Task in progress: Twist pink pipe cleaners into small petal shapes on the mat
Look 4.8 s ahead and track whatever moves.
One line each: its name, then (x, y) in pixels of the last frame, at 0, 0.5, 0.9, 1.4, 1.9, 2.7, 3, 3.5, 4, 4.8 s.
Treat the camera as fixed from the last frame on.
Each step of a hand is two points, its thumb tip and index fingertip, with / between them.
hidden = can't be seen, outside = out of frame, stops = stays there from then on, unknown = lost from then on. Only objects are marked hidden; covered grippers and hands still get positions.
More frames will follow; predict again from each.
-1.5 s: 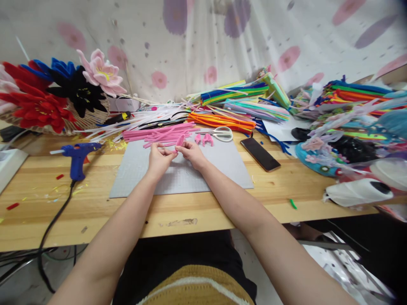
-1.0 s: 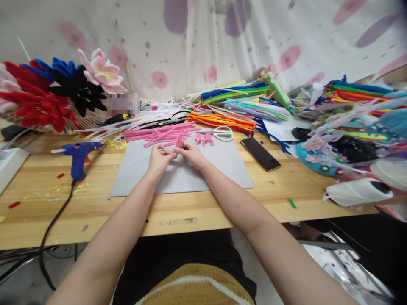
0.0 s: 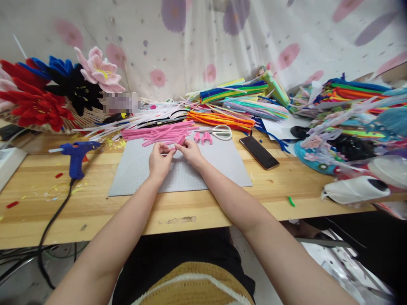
left hand: (175, 150)/(168, 149) (175, 147)/(175, 147) (182, 154)/(180, 154) (177, 153)/(175, 153) (178, 152)/(175, 150) (177, 153)/(177, 153) (180, 150)/(182, 153) (181, 153)/(182, 155) (178, 154)/(181, 154) (182, 154)/(180, 155)

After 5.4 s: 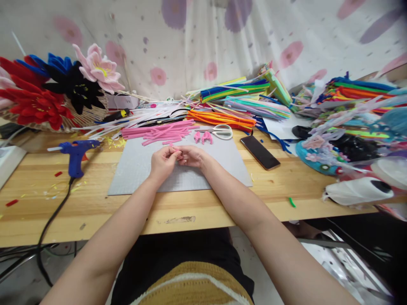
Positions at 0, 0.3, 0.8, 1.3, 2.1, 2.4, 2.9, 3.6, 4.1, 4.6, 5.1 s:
pink pipe cleaner petal: (174, 151) (170, 144) (171, 147) (171, 146) (171, 146) (169, 149) stops
left hand: (180, 152)/(179, 155) (178, 149)/(175, 151) (174, 143)/(171, 146) (173, 147)/(170, 151) (176, 147)/(171, 150) (172, 143)/(167, 147) (171, 144)/(166, 149) (171, 143)/(166, 146) (172, 146)/(168, 149) (171, 142)/(166, 147) (169, 140)/(167, 146)

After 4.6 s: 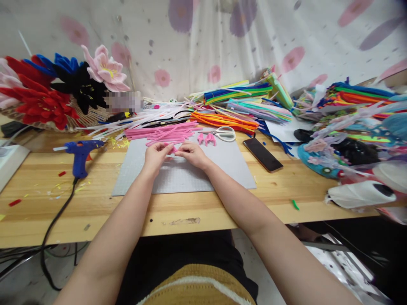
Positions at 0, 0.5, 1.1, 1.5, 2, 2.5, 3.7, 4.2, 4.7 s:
right hand: (173, 153)/(177, 156) (172, 153)/(176, 157) (175, 147)/(177, 148) (174, 145)/(180, 149) (173, 143)/(176, 147) (173, 150)/(174, 157) (173, 159)/(175, 161) (174, 155)/(175, 157) (176, 152)/(179, 154)

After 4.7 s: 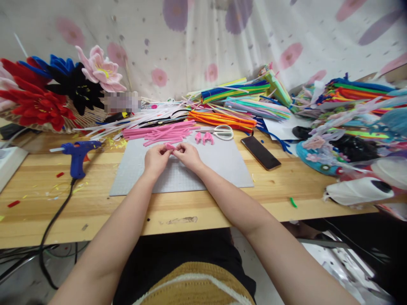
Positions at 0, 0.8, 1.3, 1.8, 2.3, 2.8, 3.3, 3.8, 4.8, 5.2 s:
left hand: (171, 150)/(173, 149) (171, 150)/(173, 149) (172, 150)/(174, 149) (172, 150)/(174, 150) (174, 148)/(174, 149) (173, 145)/(169, 147) (174, 148)/(171, 151) (167, 142)/(164, 146) (173, 152)/(173, 144) (172, 145)/(172, 141)
right hand: (173, 152)/(176, 153) (173, 152)/(175, 153) (173, 151)/(175, 153) (174, 151)/(174, 154) (174, 151)/(173, 154) (168, 156)/(168, 157) (168, 154)/(166, 157) (168, 156)/(169, 157) (174, 154)/(173, 156) (175, 155)/(175, 156)

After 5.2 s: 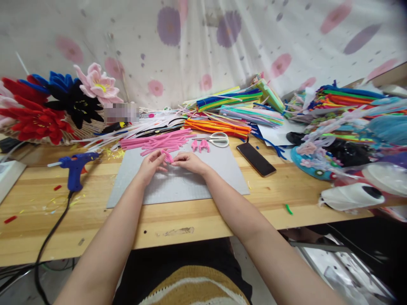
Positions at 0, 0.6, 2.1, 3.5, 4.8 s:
pink pipe cleaner petal: (167, 158) (180, 149) (191, 143) (186, 154) (188, 157)
bunch of pink pipe cleaner petals: (201, 146) (201, 146) (198, 143) (187, 146) (188, 152)
left hand: (168, 156)/(169, 151) (184, 146)/(184, 144) (198, 148)/(188, 137) (184, 154)/(176, 137) (188, 157)/(189, 160)
right hand: (171, 165)/(172, 165) (211, 135)/(207, 134) (201, 149)/(199, 140) (187, 151)/(190, 150) (186, 147)/(189, 149)

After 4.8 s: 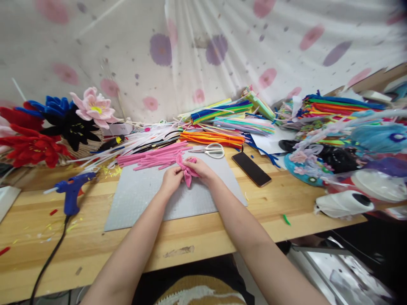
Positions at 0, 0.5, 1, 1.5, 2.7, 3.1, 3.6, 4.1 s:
pink pipe cleaner petal: (185, 172) (181, 170) (173, 167) (171, 167) (173, 170) (174, 169) (173, 169) (175, 173)
bunch of pink pipe cleaner petals: (185, 167) (179, 164) (173, 161) (170, 161) (172, 165) (174, 164) (169, 164) (174, 165)
left hand: (185, 172)/(187, 174) (179, 171)/(180, 175) (172, 166)/(172, 172) (168, 169)/(169, 175) (171, 171)/(173, 169) (176, 172)/(180, 170) (173, 173)/(176, 176) (176, 175)/(181, 176)
right hand: (182, 163)/(186, 164) (174, 162)/(180, 164) (173, 167)/(173, 167) (188, 161)/(190, 157) (169, 165)/(177, 161) (170, 167)/(176, 160) (178, 166)/(180, 163) (176, 162)/(177, 161)

